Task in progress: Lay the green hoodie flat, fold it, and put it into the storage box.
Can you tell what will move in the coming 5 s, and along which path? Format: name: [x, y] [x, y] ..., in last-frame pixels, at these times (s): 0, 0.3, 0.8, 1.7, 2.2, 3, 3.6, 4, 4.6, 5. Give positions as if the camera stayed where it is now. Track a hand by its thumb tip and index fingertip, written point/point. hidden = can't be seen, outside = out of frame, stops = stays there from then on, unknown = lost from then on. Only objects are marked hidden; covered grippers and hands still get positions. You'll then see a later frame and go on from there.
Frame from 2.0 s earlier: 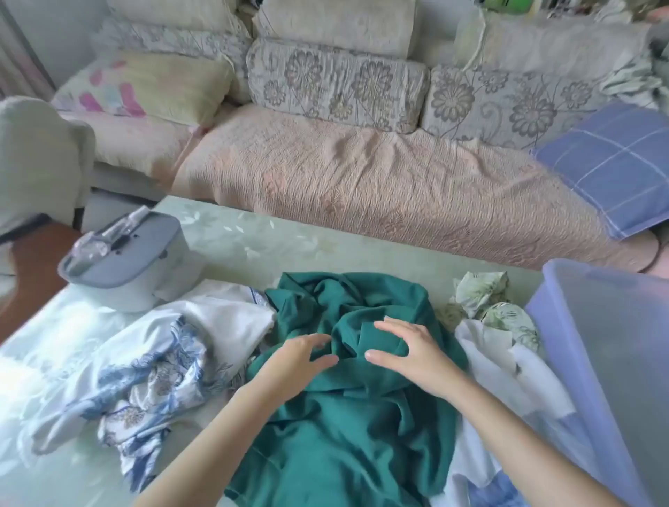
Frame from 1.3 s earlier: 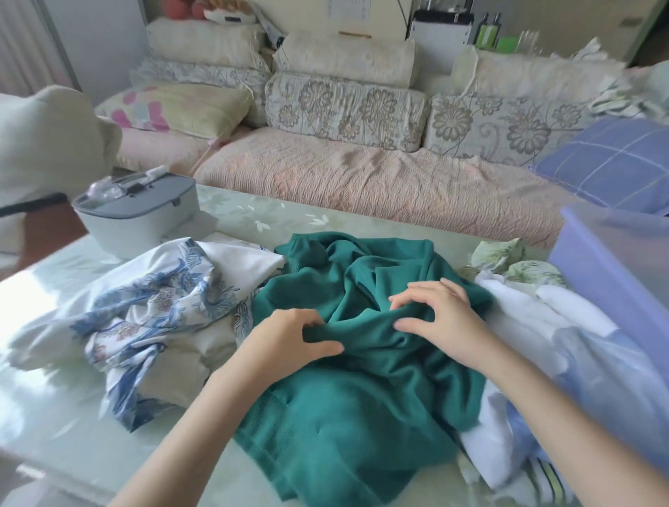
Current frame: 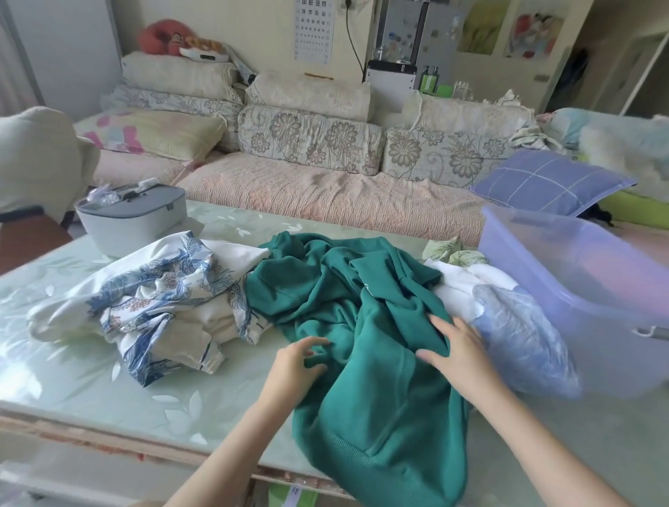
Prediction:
green zip-up hoodie: [371, 350] [358, 341] [355, 352] [345, 353] [314, 329] [317, 334] [298, 326] [303, 331] [312, 334] [317, 327]
left hand: [326, 364]/[330, 341] [247, 330]/[261, 311] [295, 336]/[291, 313] [277, 344]/[263, 330] [234, 312]/[232, 313] [248, 322]/[243, 312] [226, 301]/[220, 282] [234, 296]/[245, 276] [307, 344]/[297, 314] [312, 319]/[296, 315]
right hand: [417, 346]/[429, 310] [433, 326]/[433, 287] [339, 329]/[341, 295] [285, 296]/[301, 268] [277, 190]/[273, 202] [287, 309]/[269, 287] [249, 229]/[230, 224] [325, 280]/[333, 250] [353, 270]/[358, 274] [371, 263]/[380, 258]

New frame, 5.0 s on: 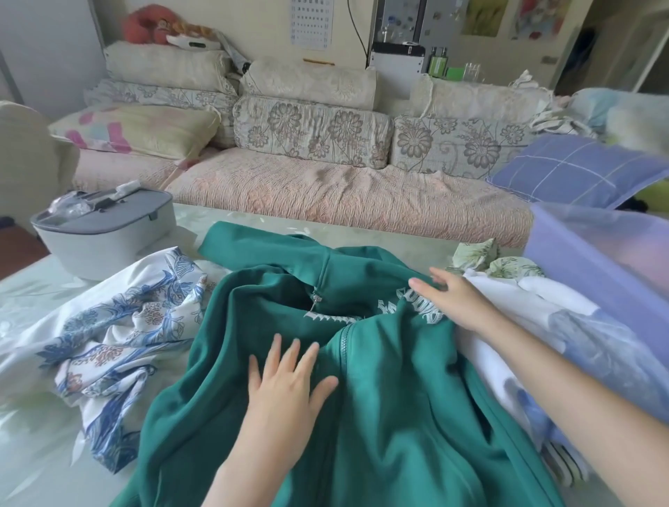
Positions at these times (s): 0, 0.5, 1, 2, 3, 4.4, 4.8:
green zip-up hoodie: [343, 371] [342, 365] [341, 349] [333, 329] [316, 325] [306, 327] [310, 330]
left hand: [339, 367]/[314, 353] [313, 346]/[306, 315] [268, 278]/[250, 264] [277, 260]/[266, 261] [212, 244]/[173, 226] [130, 277]/[116, 270] [166, 268]/[154, 266]
right hand: [407, 283]/[414, 274] [312, 276]/[322, 243] [305, 259]/[309, 246] [332, 281]/[332, 273] [247, 254]/[256, 252] [231, 260]/[231, 256] [218, 248]/[243, 265]

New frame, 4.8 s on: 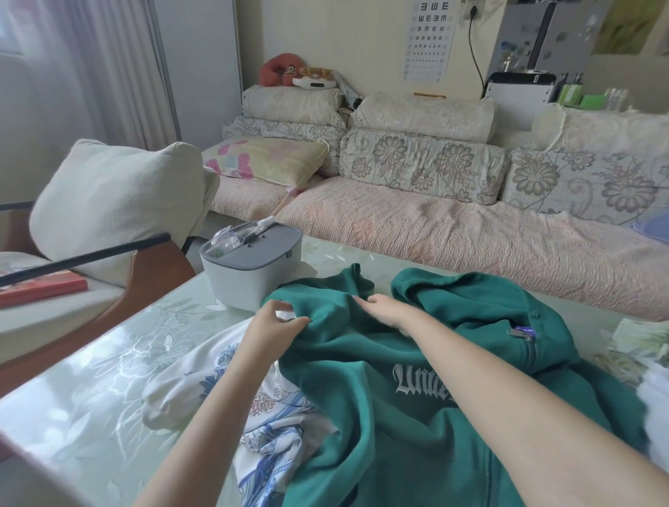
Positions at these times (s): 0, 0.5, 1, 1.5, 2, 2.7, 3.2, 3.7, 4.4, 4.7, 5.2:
green zip-up hoodie: [444, 408] [432, 392] [437, 399] [456, 427] [476, 484] outside outside outside outside outside outside
left hand: [309, 316]/[295, 310] [275, 269]/[284, 261] [264, 347]/[287, 311] [287, 345]/[272, 303] [268, 341]/[243, 308] outside outside outside outside outside outside
right hand: [347, 295]/[363, 311] [357, 232]/[356, 246] [339, 322]/[351, 302] [333, 405]/[330, 370] [324, 458]/[327, 390] outside/[334, 448] outside outside [290, 464]/[234, 415] [301, 420]/[238, 402] [274, 360]/[266, 354]

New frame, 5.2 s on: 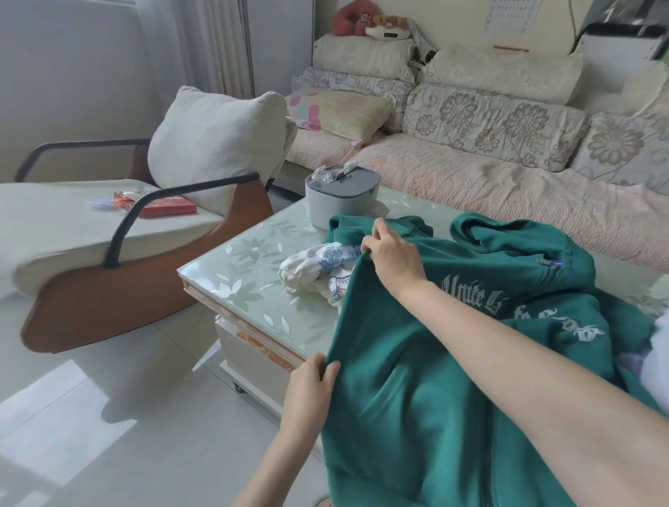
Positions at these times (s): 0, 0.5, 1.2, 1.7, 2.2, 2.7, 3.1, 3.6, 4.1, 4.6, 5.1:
green zip-up hoodie: [486, 366] [485, 359] [481, 341] [500, 347] [500, 348] [508, 347] [504, 327] [497, 323] [505, 315] [495, 318] [522, 313]
left hand: [335, 359]/[325, 378] [439, 351]/[448, 322] [506, 310]/[507, 280] [508, 318]/[495, 288] [532, 349]/[507, 307] [552, 351]/[522, 309] [539, 328]/[519, 292] [589, 299]/[587, 272] [562, 316]/[562, 293] [552, 321]/[562, 299] [634, 264]/[589, 283]
right hand: [375, 253]/[369, 249] [512, 307]/[505, 278] [585, 360]/[613, 318] [637, 447]/[628, 393] [559, 409]/[559, 352] [568, 408]/[563, 341] [567, 381]/[560, 319] [634, 293]/[648, 281] outside [614, 303]/[625, 300] [598, 330]/[598, 317]

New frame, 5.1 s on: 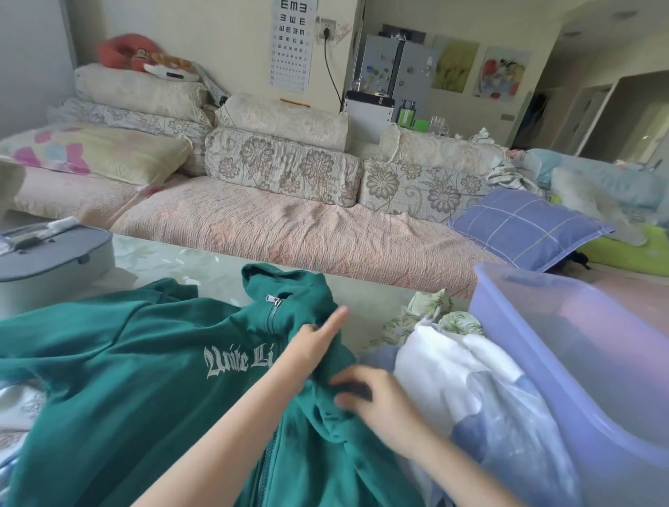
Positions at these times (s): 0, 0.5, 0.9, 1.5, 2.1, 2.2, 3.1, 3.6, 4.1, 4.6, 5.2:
green zip-up hoodie: [256, 402] [255, 401] [254, 402] [254, 438] [268, 464] [270, 464] [306, 459] [279, 420] [297, 391] [282, 406] [285, 398]
left hand: [351, 312]/[335, 334] [323, 340]/[340, 339] [334, 377]/[342, 377] [352, 381]/[359, 382] [376, 356]/[367, 353] [379, 372]/[374, 365] [399, 321]/[414, 313] [323, 339]/[335, 324] [324, 255]/[315, 228] [336, 351]/[341, 327] [338, 338]/[339, 324]
right hand: [333, 399]/[323, 388] [327, 298]/[320, 334] [329, 314]/[330, 317] [441, 417]/[464, 376] [511, 436]/[576, 460] [525, 461]/[587, 485] [509, 455]/[501, 413] [419, 368]/[435, 362] [491, 349]/[478, 338] [421, 352]/[437, 348] [443, 361]/[437, 366]

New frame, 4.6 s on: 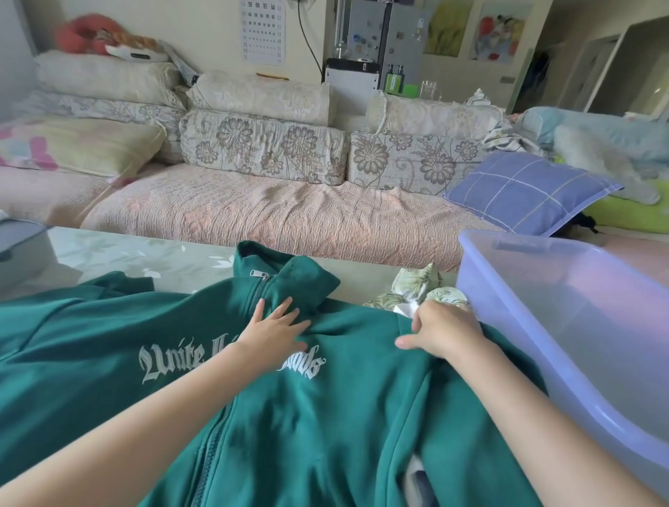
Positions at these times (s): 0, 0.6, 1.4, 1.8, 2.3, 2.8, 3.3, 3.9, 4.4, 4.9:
green zip-up hoodie: [235, 408] [245, 396] [217, 455] [206, 491] outside outside outside [200, 492] outside outside
left hand: [302, 340]/[310, 313] [309, 325]/[312, 309] outside outside outside outside outside outside/[186, 476] outside outside
right hand: [395, 336]/[414, 330] [424, 343]/[417, 349] [378, 423]/[429, 451] [443, 424]/[472, 423] [490, 503]/[498, 429] outside outside outside/[254, 470] outside outside

